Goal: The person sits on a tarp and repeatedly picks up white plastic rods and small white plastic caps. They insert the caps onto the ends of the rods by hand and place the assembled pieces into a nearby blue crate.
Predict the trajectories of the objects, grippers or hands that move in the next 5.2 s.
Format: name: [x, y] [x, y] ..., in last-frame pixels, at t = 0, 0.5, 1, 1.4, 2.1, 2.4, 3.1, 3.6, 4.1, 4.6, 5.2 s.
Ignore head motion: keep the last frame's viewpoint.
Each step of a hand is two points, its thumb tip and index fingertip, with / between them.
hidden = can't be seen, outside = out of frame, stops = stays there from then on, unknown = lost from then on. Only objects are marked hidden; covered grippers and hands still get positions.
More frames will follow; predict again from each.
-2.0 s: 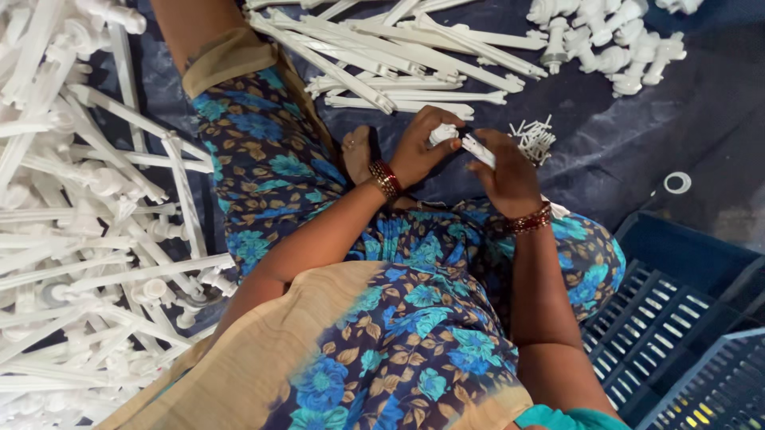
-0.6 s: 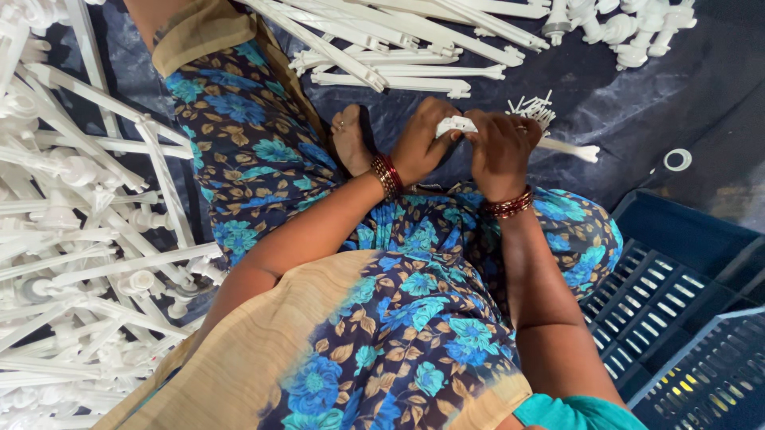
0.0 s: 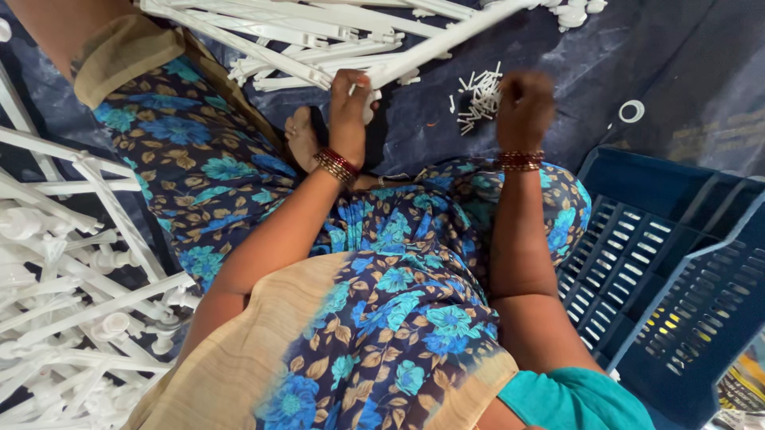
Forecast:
white plastic rod: [448, 39] [458, 24] [470, 25] [472, 27] [432, 52] [381, 104] hidden hidden hidden [426, 100] hidden
white plastic cap: [368, 105] [372, 105] [382, 105] [386, 106] hidden hidden [419, 87] [424, 87] [419, 89] [391, 61] hidden
left hand: [364, 82]/[366, 83] [362, 81]/[367, 78] [374, 86]/[381, 85] [379, 88]/[384, 85] [393, 64]/[389, 46] [384, 60]/[384, 62] [438, 87]/[427, 79] [447, 105]/[430, 78] [440, 99]/[425, 79] [411, 66]/[394, 46] [354, 42]/[353, 40]
right hand: [505, 74]/[509, 74] [451, 88]/[455, 87] [383, 95]/[388, 90] [385, 97]/[390, 94] [382, 97]/[390, 88] [387, 89]/[406, 65] [429, 98]/[438, 97] [431, 107]/[432, 84] [434, 96]/[448, 99] [458, 99]/[473, 78] outside

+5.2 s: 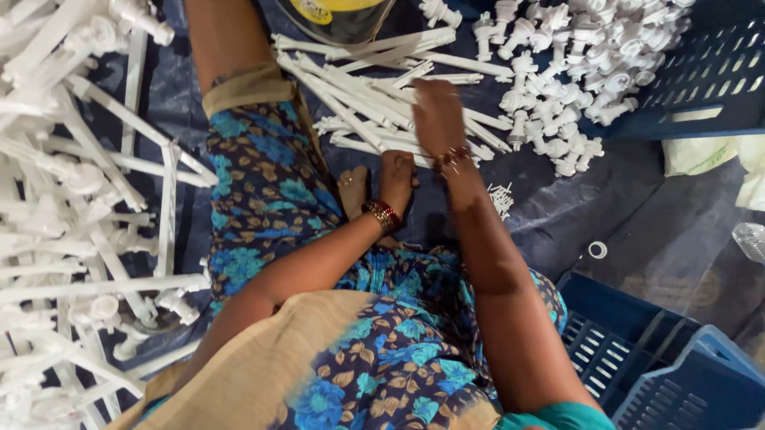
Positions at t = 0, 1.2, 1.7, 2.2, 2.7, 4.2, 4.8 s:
white plastic rod: hidden [485, 159] [541, 218] [524, 185] [437, 202] [450, 227] [457, 238]
white plastic cap: hidden [446, 169] [446, 202] [421, 196] [389, 190] [401, 196] [410, 208]
left hand: [409, 156]/[408, 154] [427, 169]/[427, 163] [435, 225]/[456, 211] [420, 212]/[428, 185] [404, 199]/[398, 188] [414, 203]/[407, 189] [423, 215]/[420, 203]
right hand: [414, 101]/[411, 75] [469, 166]/[473, 150] [546, 234]/[546, 226] [497, 223]/[540, 210] [437, 220]/[446, 204] [433, 221]/[434, 201] [430, 219]/[434, 206]

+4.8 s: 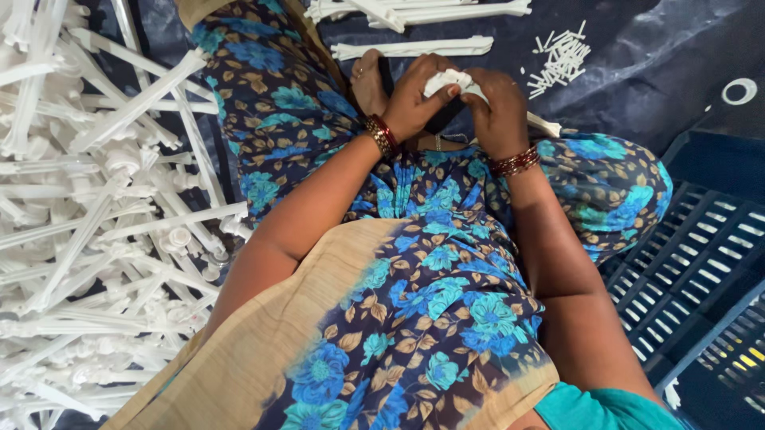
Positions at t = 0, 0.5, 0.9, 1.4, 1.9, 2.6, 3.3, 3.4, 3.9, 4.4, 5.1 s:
white plastic rod: [507, 110] [518, 107] [522, 109] [529, 105] [531, 107] [533, 107] [514, 60] [485, 20] [509, 18] [537, 14] [549, 17]
white plastic cap: [440, 82] [443, 84] [443, 84] [446, 85] [448, 86] [452, 89] [435, 74] [422, 73] [421, 83] [433, 82] [437, 67]
left hand: [457, 88]/[455, 71] [458, 91]/[458, 71] [460, 91]/[459, 71] [461, 92]/[461, 70] [459, 92]/[458, 74] [457, 95]/[454, 77] [433, 62]/[437, 59] [420, 57]/[423, 50] [417, 56]/[422, 55] [429, 57]/[434, 54] [430, 54]/[435, 65]
right hand: [466, 92]/[468, 71] [469, 91]/[473, 74] [469, 96]/[472, 77] [476, 92]/[474, 74] [475, 94]/[474, 75] [475, 98]/[471, 79] [576, 45]/[591, 27] [616, 30]/[621, 24] [548, 37]/[554, 35] [442, 69]/[447, 63] [443, 71]/[444, 77]

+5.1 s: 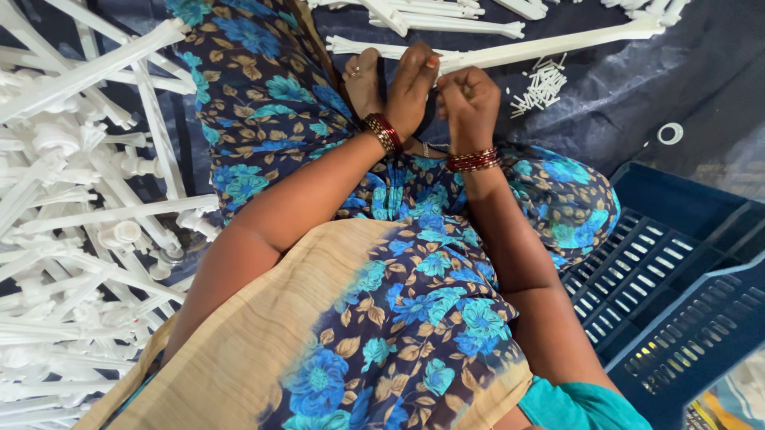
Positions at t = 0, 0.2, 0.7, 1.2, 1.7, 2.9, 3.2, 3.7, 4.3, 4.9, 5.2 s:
white plastic rod: [547, 47] [533, 26] [546, 34] [535, 71] [509, 130] [499, 115] [507, 124] [517, 134] hidden hidden hidden
white plastic cap: [435, 72] [437, 69] [442, 63] [447, 77] [452, 91] [434, 68] [440, 78] [452, 89] hidden hidden hidden
left hand: [432, 58]/[432, 69] [434, 60]/[432, 62] [438, 63]/[439, 57] [444, 65]/[443, 61] [453, 76]/[448, 78] [446, 87]/[442, 55] [443, 100]/[446, 61] [458, 109]/[467, 49] [338, 169]/[327, 136] [352, 146]/[344, 126] [343, 155]/[357, 115]
right hand: [444, 78]/[445, 84] [448, 76]/[447, 82] [450, 76]/[448, 81] [450, 90]/[464, 81] [442, 109]/[456, 85] [441, 92]/[445, 67] [445, 99]/[460, 77] [454, 117]/[468, 103] [513, 59]/[542, 34] [505, 57]/[525, 32] [509, 83]/[532, 57]

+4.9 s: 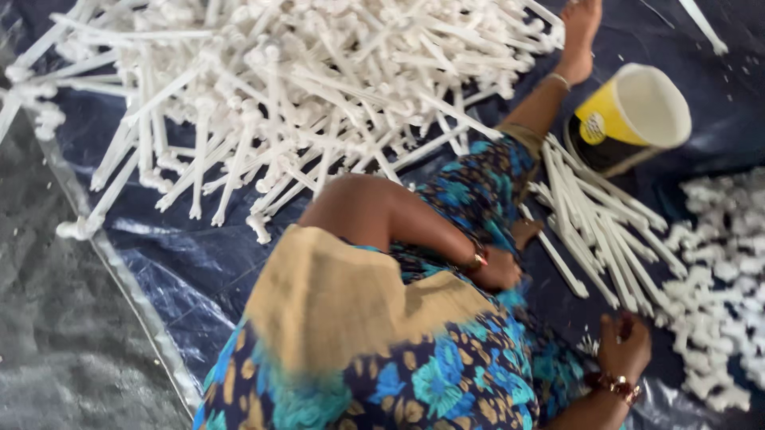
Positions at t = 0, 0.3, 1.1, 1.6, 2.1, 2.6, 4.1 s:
left hand: [475, 276]/[481, 263] [470, 272]/[507, 259] [490, 332]/[491, 329] [507, 237]/[527, 214] [476, 124]/[466, 148] [485, 141]/[472, 159] [501, 240]/[506, 221]
right hand: [600, 319]/[619, 319] [600, 326]/[623, 323] [593, 321]/[604, 317] [597, 334]/[601, 331] [595, 339]/[603, 338] [590, 338]/[593, 335] [588, 353]/[593, 355]

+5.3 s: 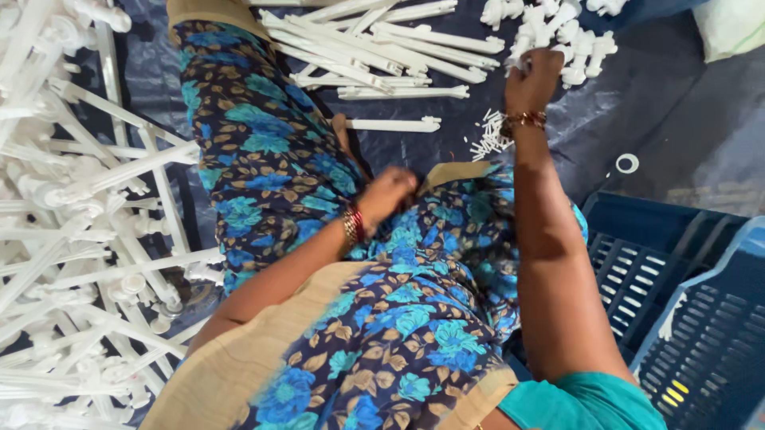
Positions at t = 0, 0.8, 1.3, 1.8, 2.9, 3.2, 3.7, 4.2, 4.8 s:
white plastic rod: [385, 124] [385, 124] [396, 130] [450, 125] [598, 273] [528, 320] [523, 380] outside outside
white plastic cap: [522, 57] [453, 118] [362, 146] hidden [439, 219] hidden hidden hidden [411, 282]
left hand: [417, 178]/[419, 182] [380, 111]/[394, 114] [360, 109]/[364, 109] [342, 275]/[361, 261] [486, 259]/[485, 258] [514, 267]/[520, 265] [485, 309]/[494, 307] [461, 367]/[477, 374] [437, 277]/[445, 274]
right hand: [520, 63]/[521, 56] [469, 113]/[479, 86] [419, 143]/[419, 125] [478, 126]/[494, 117] [555, 271]/[574, 245] [504, 320]/[509, 303] [511, 360]/[505, 361] [562, 409]/[558, 406] [699, 299]/[695, 306]

